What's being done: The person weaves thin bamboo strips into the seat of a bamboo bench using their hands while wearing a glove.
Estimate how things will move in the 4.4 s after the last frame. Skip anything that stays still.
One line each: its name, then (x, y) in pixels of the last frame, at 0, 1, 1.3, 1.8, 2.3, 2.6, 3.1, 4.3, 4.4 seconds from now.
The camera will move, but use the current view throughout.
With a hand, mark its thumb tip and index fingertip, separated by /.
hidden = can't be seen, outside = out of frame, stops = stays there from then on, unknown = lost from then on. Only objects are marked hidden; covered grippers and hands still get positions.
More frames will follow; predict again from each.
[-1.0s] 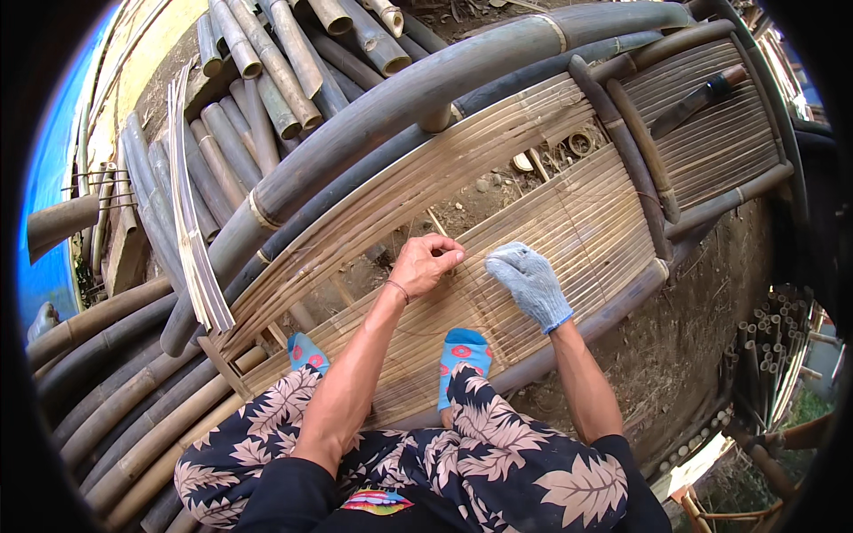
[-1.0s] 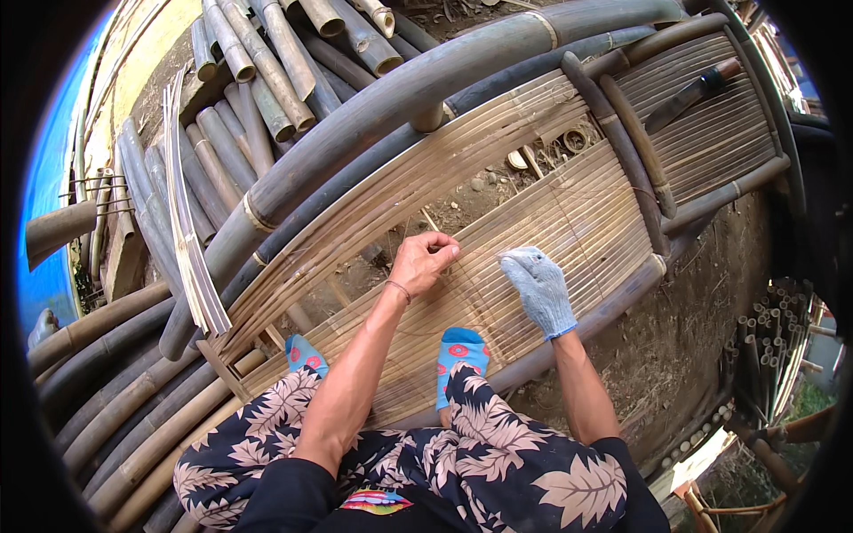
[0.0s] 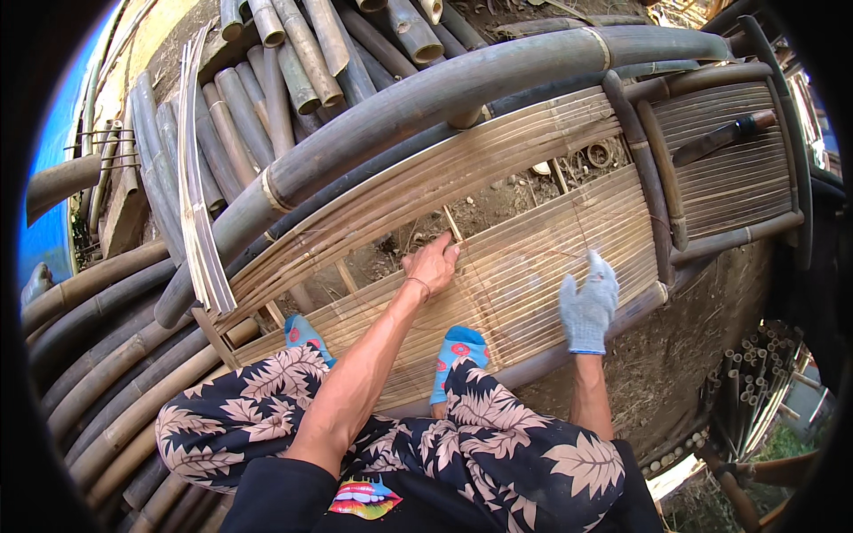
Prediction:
thin brown binding strand: (526, 253) (483, 274) (483, 281) (511, 271) (511, 271) (511, 271) (511, 271) hidden hidden
thin brown binding strand: (581, 229) (581, 229) (581, 229) (581, 229) hidden hidden hidden (626, 241) (618, 247)
left hand: (454, 249)/(442, 236) (457, 244)/(452, 255) (455, 245)/(450, 255) (439, 223)/(429, 216) (468, 115)/(462, 56) (464, 114)/(461, 56) (454, 118)/(452, 50) (614, 246)/(606, 241) (614, 253)/(599, 251)
right hand: (565, 274)/(581, 254) (510, 302)/(517, 302) (510, 312)/(510, 307) (575, 327)/(577, 327) (648, 287)/(648, 283) (647, 241)/(648, 229) (595, 175)/(594, 176) (676, 239)/(665, 251) (670, 231)/(669, 254)

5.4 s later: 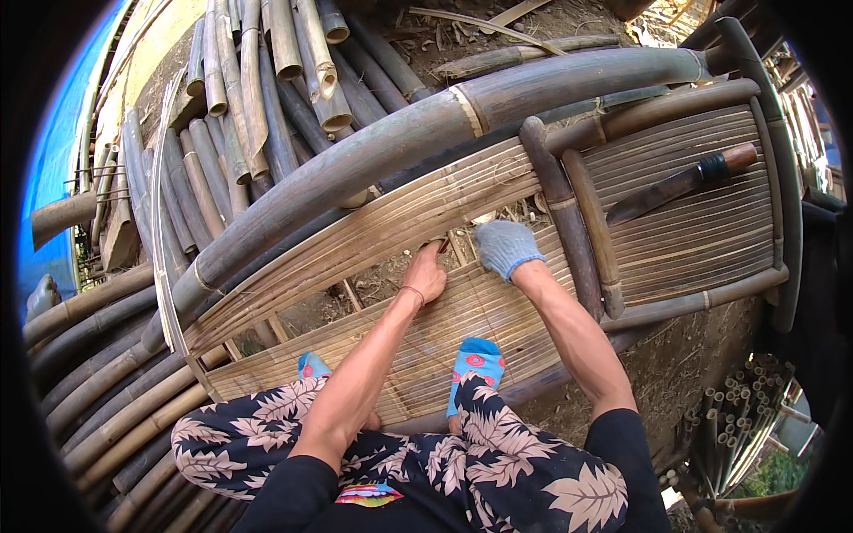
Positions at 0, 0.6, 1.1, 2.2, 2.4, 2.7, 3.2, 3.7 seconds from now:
thin brown binding strand: (472, 268) (458, 261) (462, 267) (489, 285) (476, 265) (485, 290) (485, 295) (484, 307)
left hand: (435, 263)/(436, 245) (453, 253)/(450, 250) (460, 274)/(455, 269) (476, 311)/(456, 272) stops
right hand: (485, 243)/(488, 242) (470, 253)/(468, 250) (467, 278)/(472, 269) (509, 296)/(510, 299) (520, 225)/(501, 239) (498, 292)/(518, 282) (484, 298)/(500, 283) (513, 305)/(522, 319)

